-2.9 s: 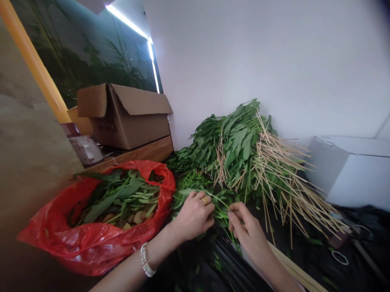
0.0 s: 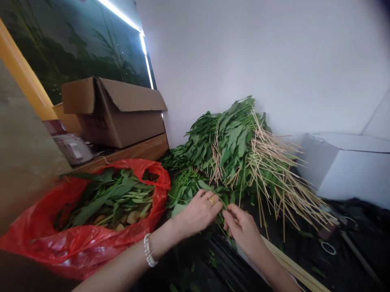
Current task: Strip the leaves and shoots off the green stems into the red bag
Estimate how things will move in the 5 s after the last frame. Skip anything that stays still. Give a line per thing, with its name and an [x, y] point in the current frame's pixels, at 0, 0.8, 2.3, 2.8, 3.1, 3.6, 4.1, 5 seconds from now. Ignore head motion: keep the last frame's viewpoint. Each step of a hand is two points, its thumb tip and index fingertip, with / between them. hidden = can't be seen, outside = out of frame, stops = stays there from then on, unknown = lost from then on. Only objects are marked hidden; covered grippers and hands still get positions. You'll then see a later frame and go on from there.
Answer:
leafy green stem: [222, 208] [216, 192] hidden hidden hidden hidden hidden hidden
leafy green stem: hidden hidden hidden hidden hidden [220, 210] [229, 177] [218, 194]
bunch of green leaves: hidden [193, 226] [195, 212] [190, 195] [192, 206] hidden hidden hidden
left hand: [219, 210]/[217, 211] [190, 173]/[186, 183] [200, 186]/[205, 191] [193, 170]/[190, 159] [197, 178]/[194, 168] [198, 188]/[203, 184] [192, 186]/[196, 181] [207, 186]/[212, 183]
right hand: [222, 211]/[224, 219] [225, 203]/[223, 211] [229, 218]/[227, 233] unknown

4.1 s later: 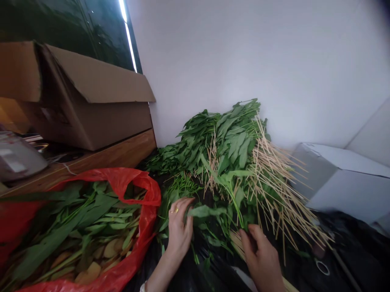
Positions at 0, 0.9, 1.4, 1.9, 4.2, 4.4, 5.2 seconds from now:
leafy green stem: [232, 195] [222, 220] [222, 227] [220, 230] [225, 222] [225, 223] [228, 230]
left hand: [190, 209]/[195, 201] [212, 214]/[217, 210] [215, 222]/[211, 221] [216, 221]/[214, 230] unknown
right hand: [242, 233]/[243, 233] [236, 243]/[237, 240] [239, 241]/[238, 237] [240, 239]/[239, 234] [245, 242]/[242, 237] [246, 241]/[244, 239] [246, 243]/[243, 243]

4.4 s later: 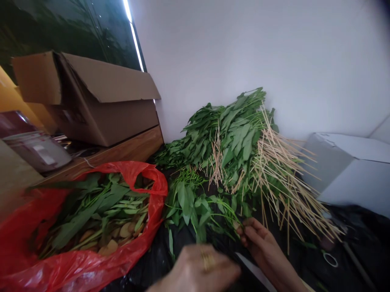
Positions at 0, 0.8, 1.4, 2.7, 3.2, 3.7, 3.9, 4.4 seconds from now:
leafy green stem: [225, 211] [229, 218] [227, 219] [231, 221] [228, 218] [233, 221] [233, 223] hidden
left hand: outside/[245, 287] [224, 214]/[223, 213] [220, 212]/[220, 217] [226, 226]/[223, 227] [216, 197]/[215, 203] [228, 224]/[227, 227] [228, 233]/[227, 230] [198, 178]/[202, 186]
right hand: [245, 227]/[244, 226] [245, 229]/[243, 230] [241, 228]/[241, 230] [238, 230]/[239, 233] [244, 226]/[244, 227] [252, 219]/[242, 225] [238, 227]/[238, 241] [242, 224]/[242, 238]

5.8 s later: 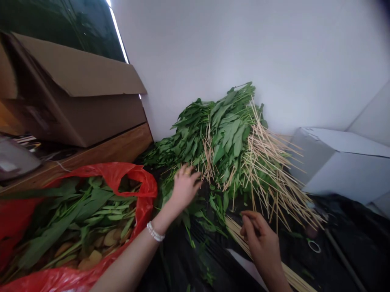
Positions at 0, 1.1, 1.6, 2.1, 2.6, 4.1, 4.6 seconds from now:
leafy green stem: hidden [224, 200] [236, 205] [243, 204] [234, 201] [212, 222] [232, 215]
left hand: [200, 183]/[202, 175] [214, 209]/[212, 211] [225, 218]/[220, 217] [219, 216]/[215, 218] [196, 196]/[198, 192] [214, 224]/[213, 221] unknown
right hand: [244, 218]/[241, 216] [228, 224]/[228, 228] [225, 229]/[230, 233] [229, 225]/[230, 231] [227, 230]/[228, 235] [223, 238]/[222, 241] [235, 225]/[230, 221]

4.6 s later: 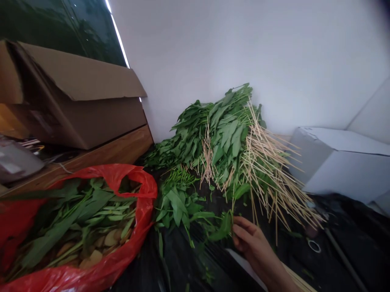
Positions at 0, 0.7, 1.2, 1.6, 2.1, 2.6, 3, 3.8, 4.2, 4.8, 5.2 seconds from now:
leafy green stem: [230, 215] [214, 219] [215, 222] [211, 218] [220, 226] [225, 220] [222, 224] hidden hidden hidden hidden
leafy green stem: hidden hidden hidden hidden hidden hidden hidden hidden hidden [223, 203] [233, 196]
right hand: [233, 225]/[229, 221] [226, 230]/[224, 230] [224, 232]/[222, 232] [220, 230]/[221, 237] [225, 229]/[229, 238] [231, 221]/[231, 228] [225, 227]/[226, 234] [229, 228]/[226, 234] [227, 233]/[224, 238] [243, 217]/[245, 217] [245, 220]/[237, 207]

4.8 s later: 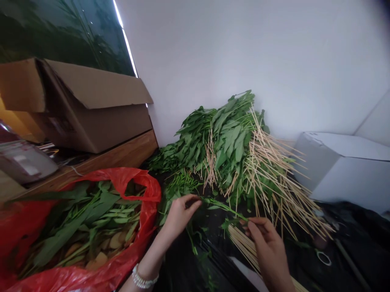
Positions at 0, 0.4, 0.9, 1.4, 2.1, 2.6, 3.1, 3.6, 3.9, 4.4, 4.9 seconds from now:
leafy green stem: [227, 208] [236, 202] [233, 233] [239, 223] [240, 224] [242, 222] [240, 227] [239, 229] [237, 229] [236, 230] [235, 232]
left hand: [201, 202]/[202, 199] [215, 209]/[215, 210] [223, 230]/[219, 249] [212, 218]/[208, 226] [221, 232]/[225, 234] [189, 200]/[189, 201] [209, 208]/[206, 209] [220, 235]/[226, 237] [209, 227]/[215, 228] [206, 208]/[204, 211] [221, 242]/[227, 241]
right hand: [247, 223]/[249, 224] [248, 226]/[241, 213] [242, 230]/[236, 226] [246, 220]/[249, 230] [246, 221]/[244, 221] [248, 221]/[245, 221] [241, 224]/[239, 227] [238, 228]/[234, 230] [235, 227]/[232, 229] [239, 225]/[235, 228] [235, 229]/[233, 229]

